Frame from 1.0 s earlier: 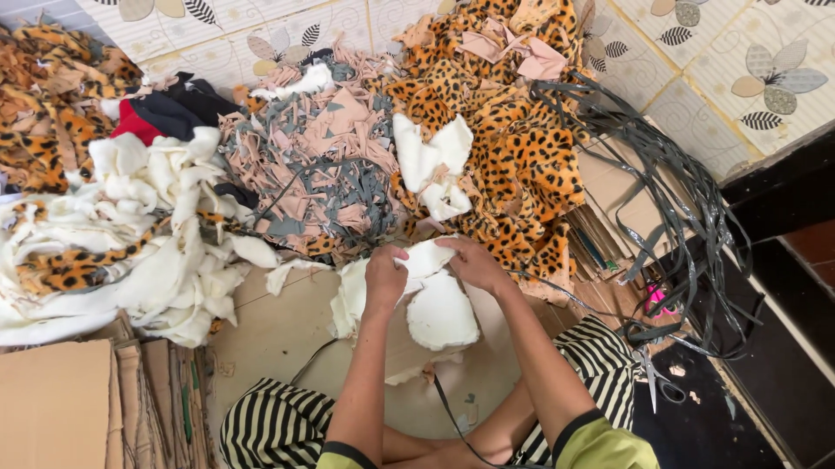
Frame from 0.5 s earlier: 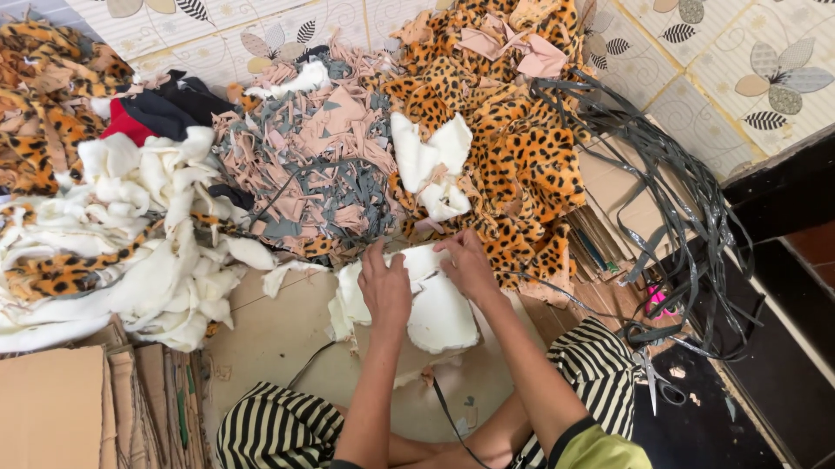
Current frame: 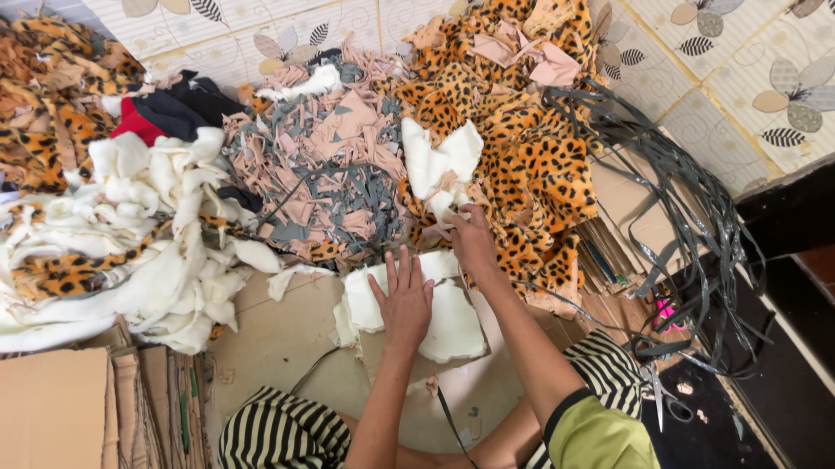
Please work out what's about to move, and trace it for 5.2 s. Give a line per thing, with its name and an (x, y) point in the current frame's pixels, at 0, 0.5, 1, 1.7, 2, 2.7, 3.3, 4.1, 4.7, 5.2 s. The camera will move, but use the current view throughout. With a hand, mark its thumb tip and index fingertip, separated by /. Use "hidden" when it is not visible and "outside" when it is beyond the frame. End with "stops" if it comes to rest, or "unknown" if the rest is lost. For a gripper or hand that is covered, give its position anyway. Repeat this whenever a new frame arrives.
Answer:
wide white fleece scrap: (457, 152) (461, 154) (454, 156) (427, 312) (433, 214) (437, 177) stops
narrow white fleece strip: (446, 205) (446, 205) (446, 205) (446, 205) (446, 205) (446, 205) (452, 227) (400, 358) (418, 368) (433, 349)
left hand: (431, 281)/(415, 258) (424, 224)/(417, 214) (433, 229)/(428, 221) (390, 281)/(387, 279) (403, 278)/(406, 270) (420, 264)/(422, 256) (412, 248)/(419, 241) (365, 321)/(360, 333) (375, 330)/(381, 331) (416, 339)/(413, 321)
right hand: (454, 229)/(445, 220) (413, 184)/(420, 154) (463, 174)/(457, 162) (425, 284)/(417, 270) (470, 200)/(471, 175) (475, 241)/(464, 226) (465, 215)/(463, 206) (459, 348)/(444, 344) (449, 344)/(436, 324) (434, 326)/(417, 316)

